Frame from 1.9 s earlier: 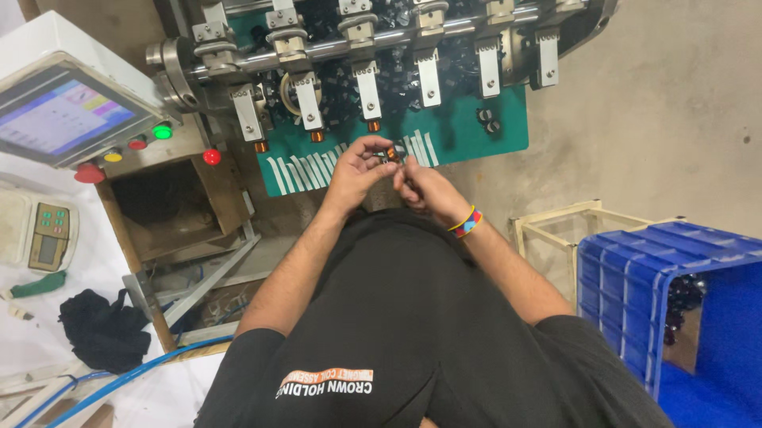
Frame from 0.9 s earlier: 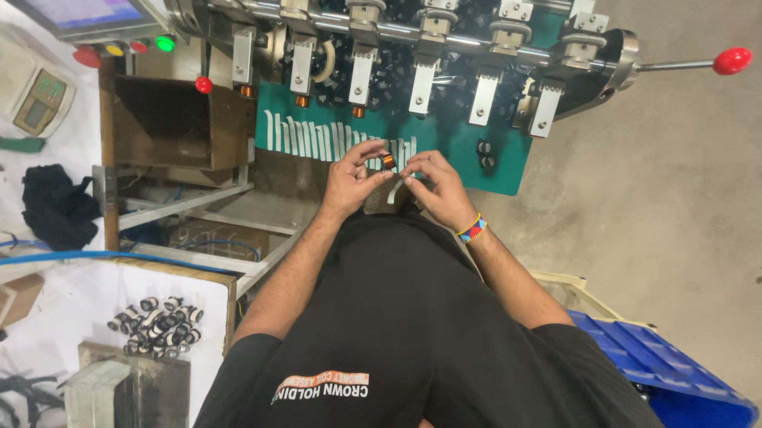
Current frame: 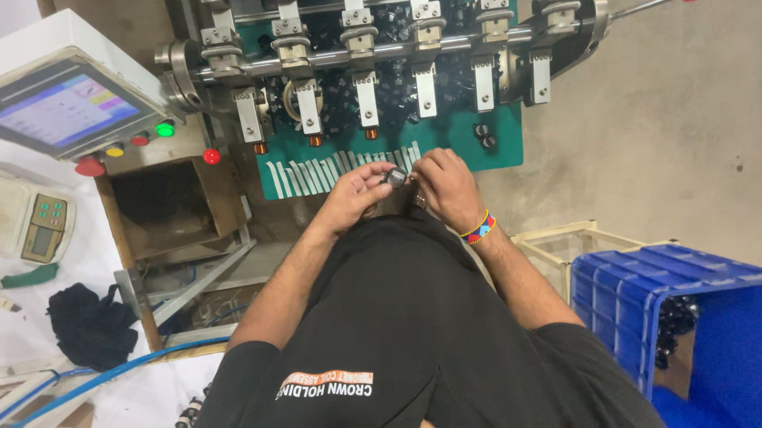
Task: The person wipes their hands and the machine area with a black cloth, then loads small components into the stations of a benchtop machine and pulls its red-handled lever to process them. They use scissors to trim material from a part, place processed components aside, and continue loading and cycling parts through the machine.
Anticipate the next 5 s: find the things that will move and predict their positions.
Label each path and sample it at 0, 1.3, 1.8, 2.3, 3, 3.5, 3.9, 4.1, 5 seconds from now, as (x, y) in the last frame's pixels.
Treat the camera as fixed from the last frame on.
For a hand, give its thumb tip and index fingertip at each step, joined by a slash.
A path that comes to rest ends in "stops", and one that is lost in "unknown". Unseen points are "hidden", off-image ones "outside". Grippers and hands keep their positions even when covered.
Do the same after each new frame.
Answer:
copper-wound black bobbin: (395, 177) (476, 140) stops
copper-wound black bobbin: (370, 133) (370, 133) (370, 147) (391, 178) (406, 165) (404, 162) (408, 172) (390, 162) (434, 173)
white tape strip: (417, 151) (417, 151) (417, 151) (417, 151) (417, 151) (415, 197) (403, 187) (395, 181) (432, 173)
left hand: (387, 188)/(393, 167) (352, 147)/(349, 141) (379, 162)/(377, 157) (386, 188)/(392, 166) (404, 178)/(393, 156) (401, 181)/(390, 155) (405, 180)/(410, 154) (386, 177)/(384, 150) (427, 186)/(413, 133)
right hand: (413, 178)/(416, 172) (449, 159)/(449, 144) (370, 134)/(364, 151) (402, 163)/(405, 194) (417, 149)/(416, 135) (425, 182)/(419, 171) (418, 170)/(419, 147) (403, 195)/(402, 196) (441, 188)/(436, 160)

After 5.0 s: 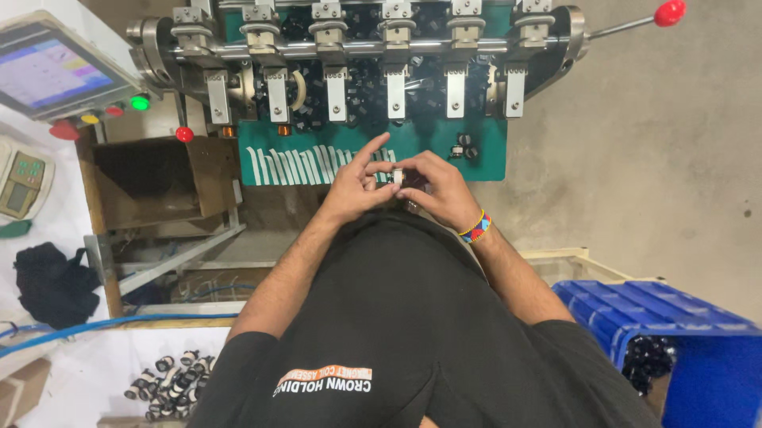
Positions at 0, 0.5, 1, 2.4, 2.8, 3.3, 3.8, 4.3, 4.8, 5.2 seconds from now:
copper-wound black bobbin: (396, 177) (419, 160) (439, 146) stops
copper-wound black bobbin: (283, 130) (283, 130) (283, 130) (367, 142) (286, 151) (281, 161) (274, 162) (280, 160) (324, 163) (360, 177)
left hand: (393, 189)/(384, 135) (355, 147)/(340, 139) (278, 124)/(279, 123) (369, 150)/(362, 132) (293, 159)/(282, 146) (288, 170)/(284, 156) (281, 170)/(278, 156) (286, 169)/(283, 154) (325, 170)/(322, 156) (359, 186)/(351, 174)
right hand: (401, 193)/(398, 164) (426, 173)/(433, 169) (356, 175)/(356, 162) (380, 191)/(382, 198) (253, 72)/(247, 60) outside outside outside (407, 194)/(413, 174) (403, 161)/(407, 137)

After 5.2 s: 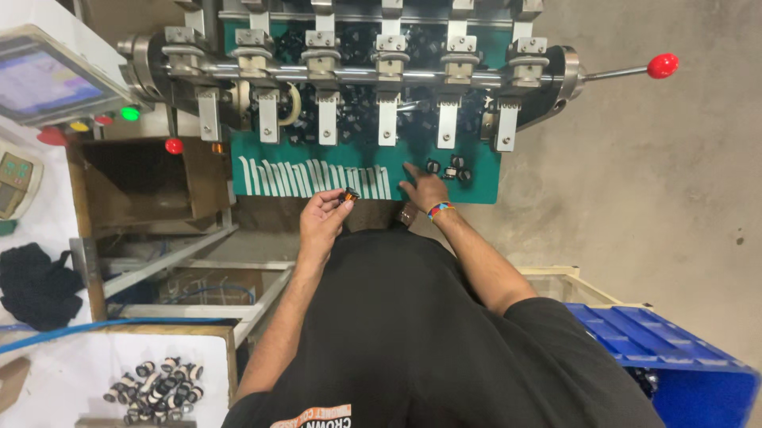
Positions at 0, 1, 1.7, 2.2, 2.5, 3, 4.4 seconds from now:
copper-wound black bobbin: (350, 196) (345, 196) (351, 187) (351, 200) (376, 194) (395, 214) (244, 194)
copper-wound black bobbin: (218, 147) (218, 147) (218, 147) (218, 147) (218, 147) (218, 147) (233, 175)
white tape strip: (386, 182) (361, 214) (344, 209) (334, 205) (370, 201) hidden hidden
left hand: (349, 205)/(342, 192) (339, 208)/(330, 192) (336, 204)/(338, 182) (331, 204)/(347, 190) (363, 222)/(362, 171) (389, 219)/(391, 208) (234, 190)/(224, 175)
right hand: (396, 180)/(401, 155) (370, 199)/(369, 195) (346, 231)/(346, 230) (359, 192)/(360, 184) (379, 195)/(376, 188) (400, 228)/(395, 214) (258, 161)/(264, 186)

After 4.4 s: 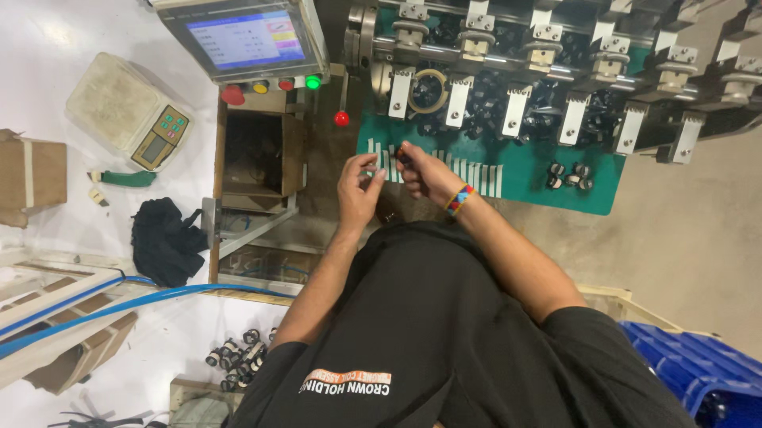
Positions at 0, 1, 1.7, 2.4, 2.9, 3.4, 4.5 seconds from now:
copper-wound black bobbin: (367, 176) (558, 184) (558, 184) (558, 184) (558, 184) (558, 184) hidden
copper-wound black bobbin: (402, 155) (550, 166) (494, 191) (489, 179) (529, 200) (579, 219) (416, 252)
white tape strip: (499, 182) (499, 182) (486, 198) (485, 193) (497, 196) (544, 216) hidden
handful of taped coils: hidden hidden hidden hidden hidden (608, 181) (553, 173)
left hand: (383, 170)/(375, 154) (514, 172)/(510, 155) (473, 201)/(466, 183) (472, 191)/(475, 168) (489, 195)/(504, 190) (534, 231)/(548, 181) (412, 247)/(396, 239)
right hand: (406, 145)/(404, 170) (519, 212)/(509, 222) (498, 191)/(495, 187) (490, 215)/(487, 214) (524, 188)/(525, 181) (553, 212)/(551, 207) (541, 200)/(539, 171)

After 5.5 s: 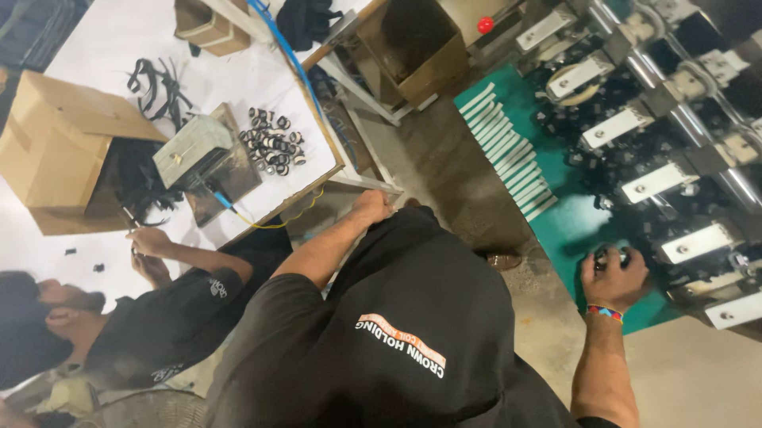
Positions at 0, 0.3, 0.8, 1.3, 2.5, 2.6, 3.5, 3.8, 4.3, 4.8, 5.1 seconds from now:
handful of taped coils: (611, 259) (614, 263) (571, 236) (323, 162) hidden hidden hidden hidden hidden hidden hidden
black cloth: (305, 20) (305, 20) (305, 20) (305, 20) (305, 20) (309, 10) (378, 54) (317, 25) (292, 26) stops
left hand: (398, 206)/(391, 203) (373, 213)/(366, 212) (380, 209)/(374, 208) (311, 183)/(281, 174) (334, 30)/outside (324, 21)/outside (353, 25)/(361, 32) (321, 8)/(311, 12) outside outside outside
right hand: (588, 253)/(605, 250) (592, 254)/(614, 251) (552, 226)/(571, 222) (321, 175)/(314, 159) (403, 169)/(411, 154) (419, 166)/(426, 156) (373, 64)/(376, 82) (367, 59)/(363, 40) (410, 52)/(412, 50) outside outside

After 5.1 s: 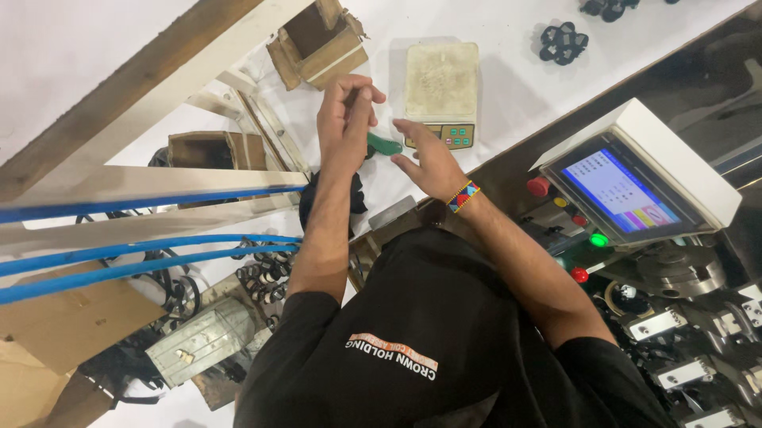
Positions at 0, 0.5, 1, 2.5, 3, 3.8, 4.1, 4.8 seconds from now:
bunch of black bobbins: (562, 43) (562, 43) (562, 43) (462, 205) (579, 385) outside outside outside
left hand: (367, 93)/(370, 86) (395, 110)/(391, 91) (359, 82)/(348, 69) (481, 183)/(489, 199) (608, 385)/(616, 385) outside outside outside
right hand: (395, 160)/(396, 123) (441, 215)/(442, 201) (486, 241)/(490, 230) (515, 324)/(527, 316) (586, 393)/(598, 382) outside outside outside

